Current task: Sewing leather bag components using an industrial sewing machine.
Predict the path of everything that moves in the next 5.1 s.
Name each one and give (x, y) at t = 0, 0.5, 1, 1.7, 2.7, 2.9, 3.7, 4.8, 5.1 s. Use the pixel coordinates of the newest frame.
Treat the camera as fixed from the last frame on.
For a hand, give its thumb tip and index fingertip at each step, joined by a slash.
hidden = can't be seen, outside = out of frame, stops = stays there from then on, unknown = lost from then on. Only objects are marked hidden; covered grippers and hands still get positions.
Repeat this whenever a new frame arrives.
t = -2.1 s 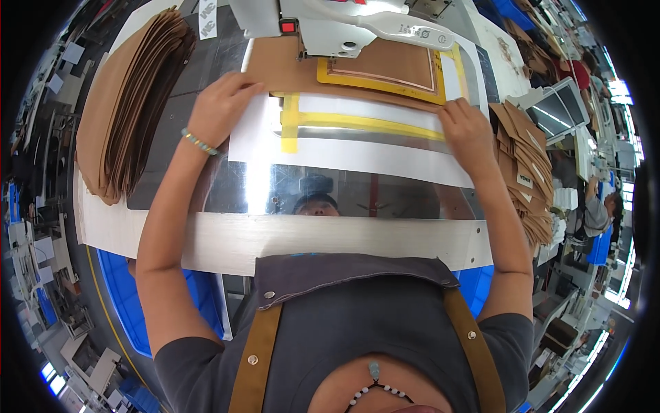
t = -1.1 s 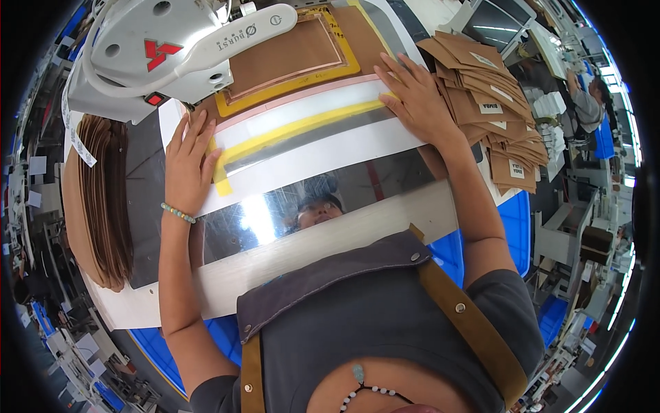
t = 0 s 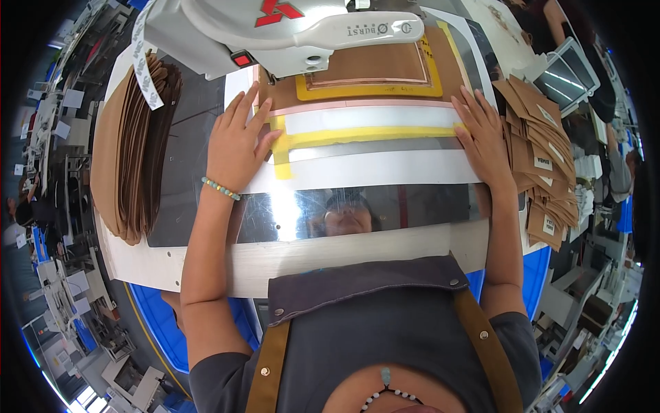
large brown leather panel: (361, 68) (372, 68) (371, 64) (363, 71) (377, 62) (375, 58) (370, 55) (355, 85) (364, 98)
brown pocket piece with white label: (534, 105) (534, 105) (539, 107) (364, 57) (360, 63) (363, 60) (364, 54) (352, 93) (358, 104)
left hand: (276, 131)/(272, 103) (264, 129)/(269, 105) (264, 125)/(269, 102) (271, 102)/(277, 79) (295, 66)/(301, 45) (293, 65)/(302, 47) (280, 69)/(285, 52) (250, 79)/(254, 72) (246, 102)/(255, 94)
right hand: (457, 127)/(455, 100) (448, 127)/(449, 99) (553, 98)/(553, 95) (376, 40)/(374, 34) (333, 77)/(319, 76) (331, 78)/(311, 81) (328, 80)/(311, 84) (337, 76)/(317, 77) (339, 86)/(322, 92)

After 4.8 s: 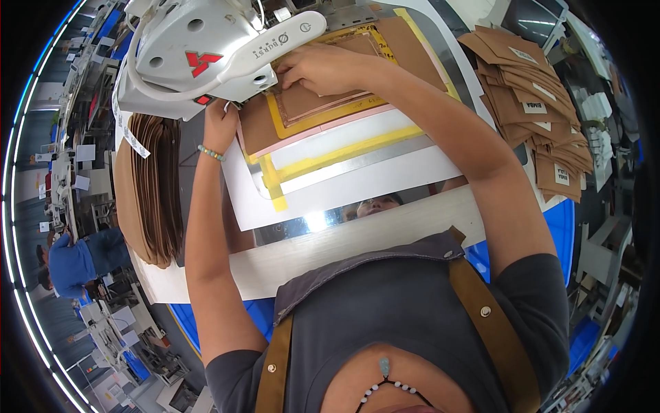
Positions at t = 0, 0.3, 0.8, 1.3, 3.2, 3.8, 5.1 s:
large brown leather panel: (330, 83) (336, 92) (342, 105) (337, 104) (277, 129) (258, 136) (252, 122)
brown pocket piece with white label: (325, 91) (333, 99) (342, 102) (340, 101) (268, 126) (253, 135) (249, 124)
left hand: (233, 104)/(236, 96) (231, 126)/(237, 116) (289, 134)/(298, 115) (311, 130)/(310, 104) (311, 125)/(310, 103) (270, 155)/(271, 131) (284, 155)/(290, 129)
right hand: (304, 80)/(287, 86) (307, 89)/(294, 99) (356, 82)/(341, 80) (400, 86)/(379, 72) (327, 85)/(314, 81) (365, 105)/(354, 98) unknown

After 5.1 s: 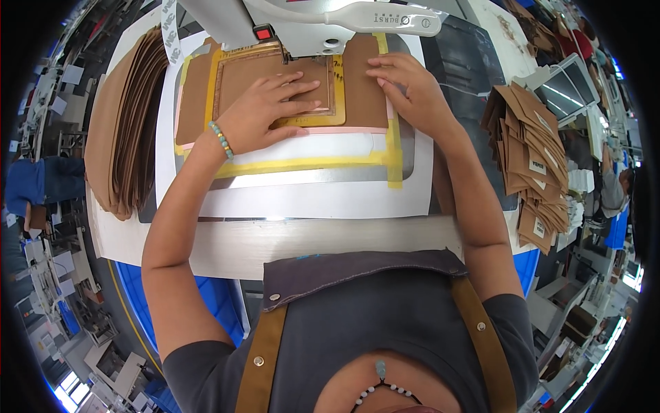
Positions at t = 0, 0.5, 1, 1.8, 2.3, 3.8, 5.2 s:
large brown leather panel: (278, 85) (276, 64) (282, 60) (271, 60) (333, 58) (152, 322) (170, 281)
brown pocket piece with white label: (274, 85) (273, 64) (276, 60) (267, 62) (335, 51) (153, 311) (179, 287)
left hand: (300, 131)/(315, 106) (303, 100)/(315, 79) (272, 78)/(284, 64) (190, 104)/(194, 86) (339, 162)/(356, 144) (156, 299)/(152, 289) (170, 300)/(175, 303)

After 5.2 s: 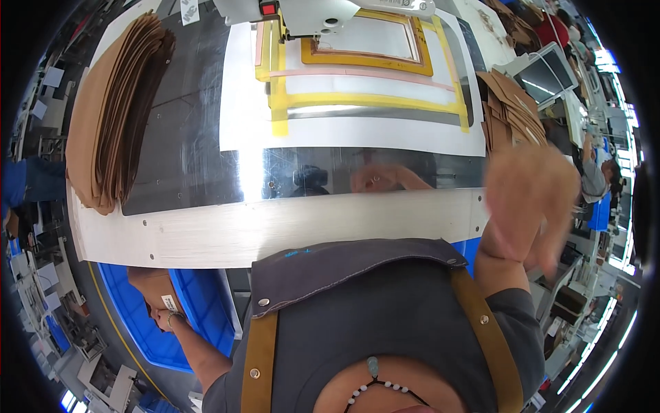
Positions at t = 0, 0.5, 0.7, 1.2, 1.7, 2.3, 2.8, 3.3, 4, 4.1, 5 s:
large brown leather panel: (153, 289) (140, 303) stops
small white paper strip: hidden hidden hidden (372, 65) (372, 60) (342, 41) (316, 50) (397, 52) (394, 58) (403, 54) hidden
left hand: (154, 311)/(159, 314) (109, 386)/(94, 359) outside outside outside (282, 93)/(284, 68) (310, 101)/(294, 64) (302, 91)/(292, 63) (299, 89)/(292, 62) (299, 88)/(292, 60) (308, 89)/(297, 64)
right hand: (547, 235)/(525, 247) (374, 82)/(377, 80) (376, 76)/(378, 79) (385, 69)/(385, 69) (384, 59)/(383, 60) (355, 38)/(348, 39) (333, 50)/(323, 51) (402, 46)/(400, 45) (409, 60)/(404, 58) (412, 54)/(404, 54) (352, 49)/(323, 52)

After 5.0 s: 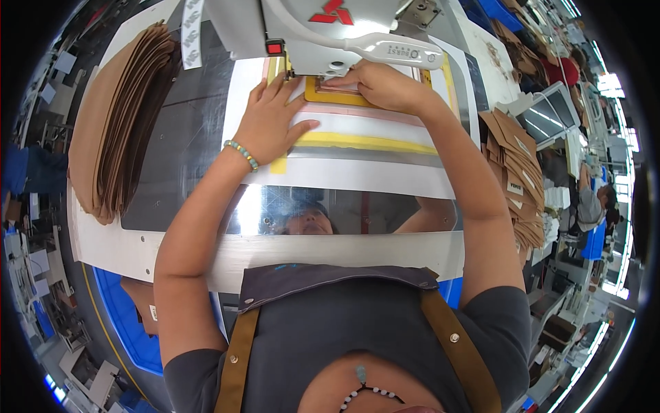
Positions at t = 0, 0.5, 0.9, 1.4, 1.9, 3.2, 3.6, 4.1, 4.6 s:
large brown leather panel: hidden (99, 128) (90, 128) (107, 115) (200, 116) (253, 98) (382, 80) (389, 81) (377, 82)
left hand: (315, 123)/(307, 95) (190, 64)/(182, 57) (121, 79)/(120, 78) (149, 88)/(150, 79) (205, 161)/(211, 145) (167, 152)/(171, 141) (279, 107)/(292, 96) (269, 115)/(285, 97) (268, 122)/(272, 97)
right hand: (363, 84)/(334, 84) (422, 91)/(404, 79) (409, 140)/(390, 141) (451, 386)/(435, 389) (292, 141)/(281, 133) (352, 131)/(352, 129) (458, 133)/(456, 124) (451, 141)/(450, 128) (448, 145)/(449, 122)

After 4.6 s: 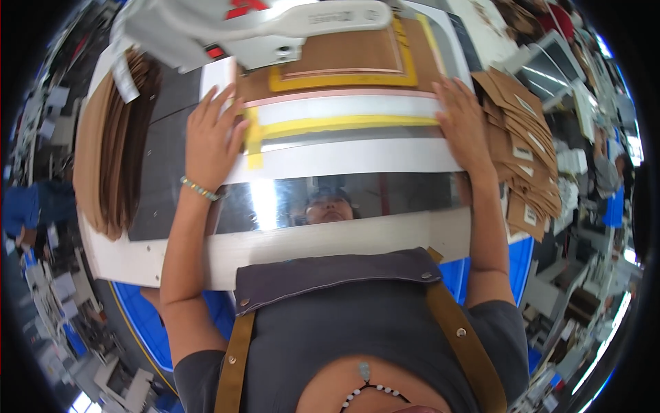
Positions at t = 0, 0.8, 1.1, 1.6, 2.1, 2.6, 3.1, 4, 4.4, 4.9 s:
large brown leather panel: (338, 60) (342, 58) (339, 58) (345, 59) (340, 64) (321, 61) (331, 62) (342, 50) (335, 52) (322, 70)
brown pocket piece with white label: (516, 97) (516, 97) (516, 97) (513, 86) (332, 54) (326, 54) (329, 56) (344, 48) (338, 49) (327, 70)
left hand: (242, 123)/(241, 98) (236, 130)/(241, 102) (234, 128)/(240, 101) (241, 129)/(246, 101) (234, 114)/(242, 87) (249, 75)/(260, 62) (274, 64)/(280, 45) (250, 69)/(259, 55) (244, 64)/(253, 50) (239, 69)/(248, 56)
right hand: (436, 112)/(434, 87) (426, 116)/(427, 91) (497, 85)/(496, 78) (522, 85)/(524, 90) (337, 42)/(328, 43) (324, 45)/(318, 44) (330, 50)/(322, 48) (313, 66)/(293, 69) (301, 71)/(286, 73) (308, 62)/(287, 64)

